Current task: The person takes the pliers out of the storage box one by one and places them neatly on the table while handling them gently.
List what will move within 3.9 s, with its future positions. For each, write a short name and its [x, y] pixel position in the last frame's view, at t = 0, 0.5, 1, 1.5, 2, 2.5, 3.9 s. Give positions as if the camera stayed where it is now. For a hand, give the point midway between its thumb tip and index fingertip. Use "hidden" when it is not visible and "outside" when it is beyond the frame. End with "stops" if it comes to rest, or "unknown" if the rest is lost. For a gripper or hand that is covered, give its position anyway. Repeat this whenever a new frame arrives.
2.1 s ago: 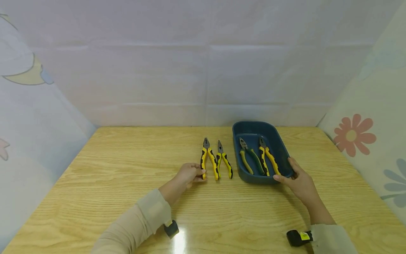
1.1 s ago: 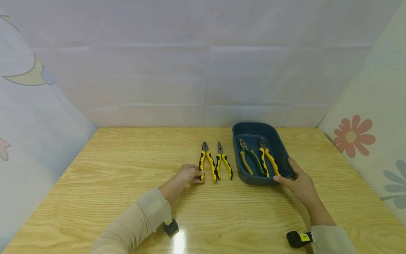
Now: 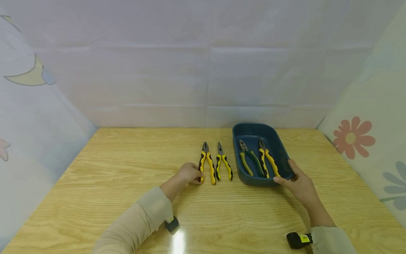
left hand: [207, 175] [205, 176] [206, 174] [211, 170] [218, 169] [228, 166] [253, 160]

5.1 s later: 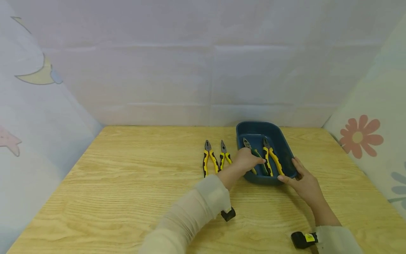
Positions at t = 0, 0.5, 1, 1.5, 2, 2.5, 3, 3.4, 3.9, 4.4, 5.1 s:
left hand: [263, 156] [265, 160] [267, 159] [267, 164] [267, 167] [267, 168] [267, 167] [266, 165] [266, 164] [262, 159] [267, 164]

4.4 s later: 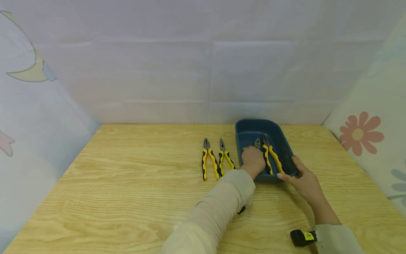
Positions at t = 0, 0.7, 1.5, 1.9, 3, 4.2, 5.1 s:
green and yellow pliers: [255, 152] [257, 153] [261, 151] [264, 147] [264, 146] [249, 148] [242, 153]
left hand: [262, 157] [266, 162] [265, 158] [262, 152] [263, 152] [249, 154] [240, 159]

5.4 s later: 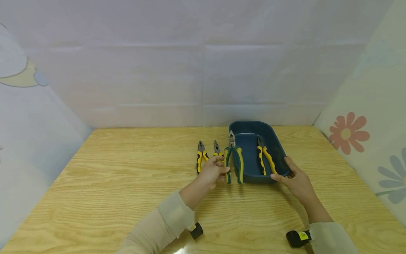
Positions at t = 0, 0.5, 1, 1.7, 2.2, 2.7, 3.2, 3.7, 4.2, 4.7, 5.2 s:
green and yellow pliers: [233, 156] [228, 158] [222, 159] [215, 158] [209, 160] [201, 161] [195, 161] [191, 161] [186, 162] [183, 162] [183, 162]
left hand: [232, 163] [226, 164] [221, 165] [214, 166] [208, 167] [200, 167] [195, 168] [190, 168] [186, 168] stops

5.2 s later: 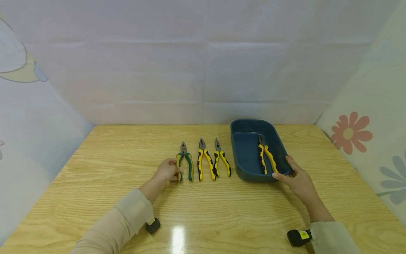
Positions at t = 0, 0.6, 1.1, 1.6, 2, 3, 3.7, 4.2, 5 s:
left hand: [184, 166] [183, 167] [181, 169] [183, 165] [193, 164] [219, 160] [243, 154] [252, 153] [263, 153]

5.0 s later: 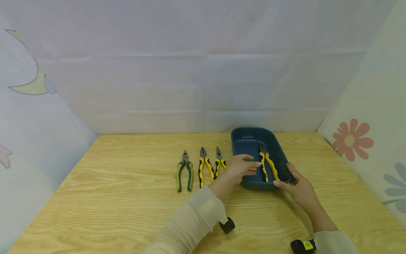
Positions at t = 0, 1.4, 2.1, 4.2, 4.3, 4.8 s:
left hand: [263, 161] [271, 164] [271, 166] [274, 172] [274, 172] [273, 169]

